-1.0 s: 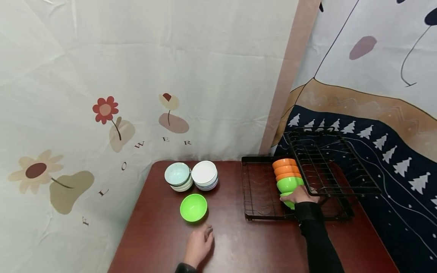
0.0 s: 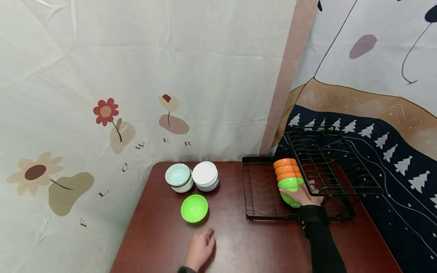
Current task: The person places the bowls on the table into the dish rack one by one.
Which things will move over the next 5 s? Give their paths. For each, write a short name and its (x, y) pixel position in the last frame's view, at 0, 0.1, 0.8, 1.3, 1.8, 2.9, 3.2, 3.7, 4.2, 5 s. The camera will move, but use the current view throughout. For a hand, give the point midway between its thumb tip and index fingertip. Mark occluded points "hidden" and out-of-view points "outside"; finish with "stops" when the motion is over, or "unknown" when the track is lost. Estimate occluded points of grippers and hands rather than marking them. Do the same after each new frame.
green bowl: (290, 198) (290, 198) (300, 197) stops
green bowl: (195, 209) (195, 209) (195, 209) (195, 209) (195, 209) (194, 208) (196, 201) (224, 208) (232, 213) (240, 219)
left hand: (215, 236) (214, 236) (210, 237) (213, 240) (213, 239) (184, 215) (186, 209) (213, 214) (221, 218) (232, 222)
right hand: (293, 183) (292, 180) (265, 192) (259, 228) (270, 242) (272, 243) (272, 243) (272, 243) (271, 243) (243, 220)

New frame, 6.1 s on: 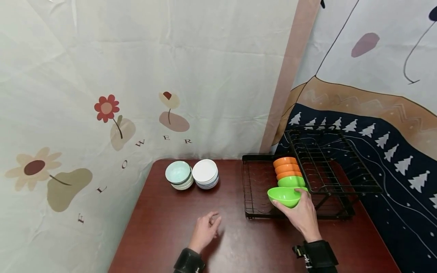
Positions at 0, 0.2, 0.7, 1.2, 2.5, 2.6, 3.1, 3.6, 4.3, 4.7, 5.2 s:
green bowl: (285, 197) (284, 197) (273, 184) (262, 167) stops
left hand: (221, 217) (218, 218) (212, 230) stops
right hand: (289, 196) (288, 196) (279, 180) (268, 159) (264, 161) (264, 160) (264, 158) (263, 157) (256, 155) (254, 186) (267, 233)

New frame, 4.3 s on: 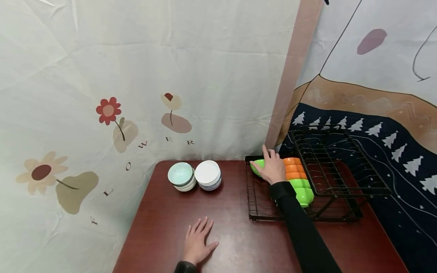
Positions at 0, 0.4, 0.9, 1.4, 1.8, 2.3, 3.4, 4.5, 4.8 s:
white bowl: (208, 171) (208, 171) (208, 171) (208, 171) (208, 171) (208, 171) (206, 169) (231, 187) (241, 195)
right hand: (259, 156) (257, 188) (271, 236) (276, 248) stops

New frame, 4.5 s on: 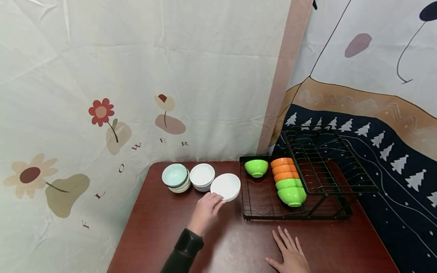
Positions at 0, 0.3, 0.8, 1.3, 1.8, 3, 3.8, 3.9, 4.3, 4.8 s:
white bowl: (225, 187) (236, 195) (238, 198) (246, 203) (246, 206) (272, 196) (262, 182) (259, 182) (257, 177) (256, 175)
left hand: (226, 204) (234, 213) (237, 216) (243, 221) (243, 224) (204, 225) unknown
right hand: (270, 247) (270, 247) (273, 233) (254, 206) (249, 208) (276, 197) (267, 179) (264, 177) (262, 173) (261, 173)

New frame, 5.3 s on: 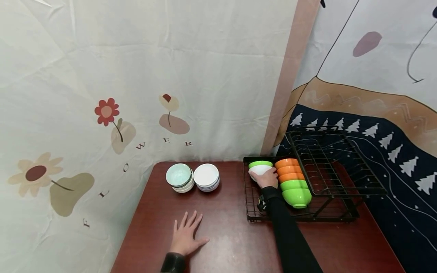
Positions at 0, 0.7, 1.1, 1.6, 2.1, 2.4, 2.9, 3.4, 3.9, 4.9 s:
white bowl: (206, 174) (206, 174) (206, 174) (206, 174) (206, 174) (206, 174) (206, 174) (206, 174) (206, 175) (222, 189)
right hand: (264, 172) (265, 172) (269, 169) (276, 195) (284, 228) (286, 240) (283, 248) stops

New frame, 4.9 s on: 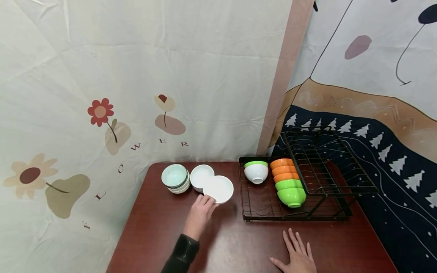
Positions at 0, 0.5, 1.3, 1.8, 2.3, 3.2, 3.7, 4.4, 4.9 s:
white bowl: (218, 190) (234, 203) (244, 210) (246, 211) (259, 206) (264, 196) (258, 189) (256, 183) (255, 181)
left hand: (219, 207) (231, 221) (240, 228) (241, 229) (225, 218) (203, 232) unknown
right hand: (279, 247) (279, 248) (256, 213) (249, 214) (263, 207) (268, 194) (259, 187) (258, 178) (257, 177)

